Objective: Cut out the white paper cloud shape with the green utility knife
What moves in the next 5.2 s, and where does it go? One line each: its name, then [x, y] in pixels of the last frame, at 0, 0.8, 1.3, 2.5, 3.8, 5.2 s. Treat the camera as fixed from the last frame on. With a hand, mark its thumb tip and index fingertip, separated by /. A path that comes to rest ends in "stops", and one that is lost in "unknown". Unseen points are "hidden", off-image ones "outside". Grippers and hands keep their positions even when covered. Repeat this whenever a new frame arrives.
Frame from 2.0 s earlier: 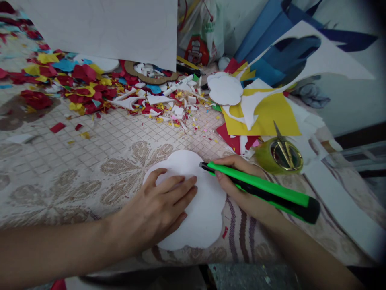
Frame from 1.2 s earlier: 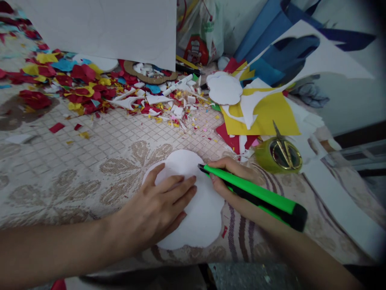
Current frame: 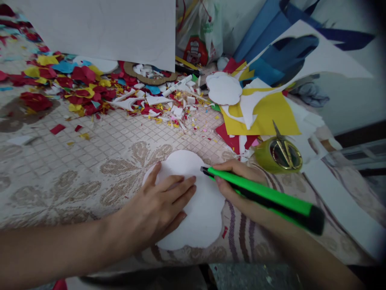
green utility knife: [264, 197] [263, 172] [263, 172] [263, 174] [262, 174] [268, 173]
left hand: [186, 206]/[198, 191] [186, 207]/[197, 191] [185, 206]/[197, 191] [188, 207]/[197, 191] [186, 207]/[197, 192] [190, 214]/[196, 189]
right hand: [218, 177]/[215, 174] [225, 171]/[219, 168] [225, 172]/[219, 168] [225, 176]/[218, 170] [229, 178]/[218, 170] [229, 175]/[221, 166]

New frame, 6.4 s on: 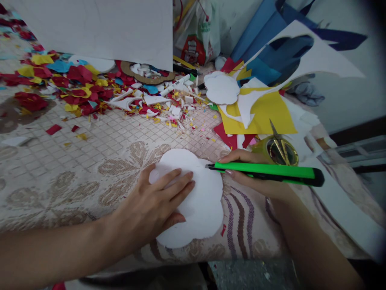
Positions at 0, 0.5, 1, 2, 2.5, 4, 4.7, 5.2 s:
green utility knife: [265, 172] [264, 174] [265, 172] [261, 170] [272, 167] [262, 168] [265, 167] [258, 166]
large white paper cloud: [186, 198] [186, 198] [186, 199] [186, 198] [186, 198] [188, 195] [191, 191] [192, 191]
left hand: [189, 212]/[194, 187] [190, 213]/[195, 188] [187, 211]/[194, 188] [188, 211]/[195, 188] [188, 212]/[195, 187] [185, 203]/[191, 182] [174, 197]/[189, 184] [176, 195]/[190, 183]
right hand: [225, 171]/[219, 166] [224, 174]/[218, 169] [225, 171]/[218, 166] [225, 172]/[217, 165] [229, 167]/[224, 159] [226, 167]/[220, 161] [224, 159]/[222, 155] [221, 161]/[218, 155]

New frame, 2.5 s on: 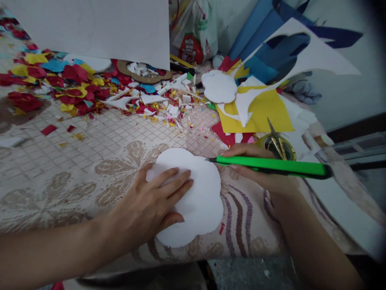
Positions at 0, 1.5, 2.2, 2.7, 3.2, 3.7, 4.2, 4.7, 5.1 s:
green utility knife: [270, 165] [260, 166] [262, 165] [256, 164] [254, 166] [257, 167] [257, 167] [256, 170] [250, 169]
large white paper cloud: [185, 197] [186, 194] [189, 190] [190, 190] [190, 191] [190, 191] [190, 191] [189, 191] [188, 193]
left hand: [186, 211]/[193, 186] [183, 202]/[190, 181] [172, 196]/[187, 183] [174, 194]/[188, 182] [177, 203]/[194, 189] [176, 203]/[194, 189] [176, 201]/[195, 188] [176, 202]/[193, 189] [182, 207]/[200, 195]
right hand: [227, 166]/[222, 158] [223, 165]/[218, 159] [222, 158]/[220, 154] [219, 159]/[216, 153] [218, 162]/[213, 154] [219, 162]/[215, 157] [220, 163]/[215, 156] [220, 165]/[214, 156] [216, 166]/[210, 157]

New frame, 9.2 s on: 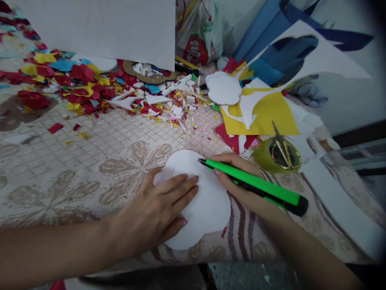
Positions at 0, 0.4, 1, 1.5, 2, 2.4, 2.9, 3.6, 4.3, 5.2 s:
green utility knife: [254, 184] [255, 183] [253, 182] [253, 183] [261, 182] [259, 189] [264, 179] [275, 171] [263, 169] [270, 170]
right hand: [216, 170]/[211, 162] [216, 171]/[211, 162] [216, 170]/[210, 163] [217, 171]/[211, 165] [219, 170]/[214, 165] [218, 172]/[215, 170] [219, 170]/[215, 165] [230, 167]/[225, 161] [227, 171]/[220, 164] [231, 172]/[224, 164]

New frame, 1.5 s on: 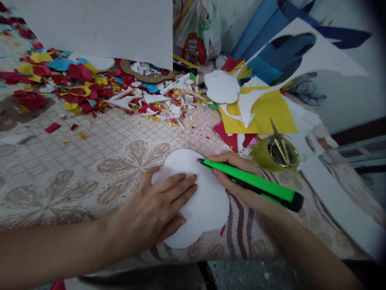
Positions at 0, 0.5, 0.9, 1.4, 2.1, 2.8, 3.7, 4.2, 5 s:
green utility knife: [251, 181] [260, 180] [258, 187] [262, 178] [273, 169] [262, 167] [268, 168] [259, 177] [254, 182]
right hand: [216, 170]/[210, 163] [217, 169]/[213, 164] [217, 171]/[214, 168] [218, 169]/[214, 164] [229, 166]/[223, 160] [226, 170]/[219, 162] [229, 170]/[222, 163] [217, 168]/[214, 160] [217, 171]/[211, 163]

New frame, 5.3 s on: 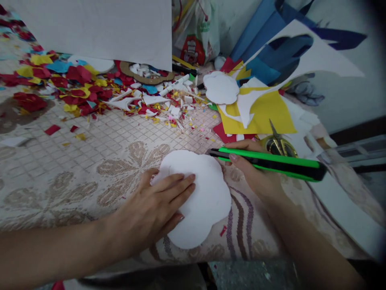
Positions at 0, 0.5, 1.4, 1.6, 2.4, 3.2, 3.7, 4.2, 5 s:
green utility knife: [268, 162] [260, 164] [258, 164] [259, 165] [266, 167] [281, 167] [262, 170] [262, 173] [256, 179]
left hand: [186, 208]/[198, 189] [188, 221]/[202, 196] [189, 222]/[202, 196] [189, 222]/[201, 196] [188, 221]/[202, 196] [190, 220]/[201, 196] [189, 222]/[195, 196] [188, 220]/[195, 196] [181, 218]/[197, 196]
right hand: [229, 154]/[227, 148] [225, 163]/[220, 157] [226, 165]/[219, 158] [226, 167]/[219, 159] [230, 167]/[223, 162] [234, 165]/[228, 157] [222, 164]/[218, 161] [220, 165]/[217, 162] [216, 171]/[211, 165]

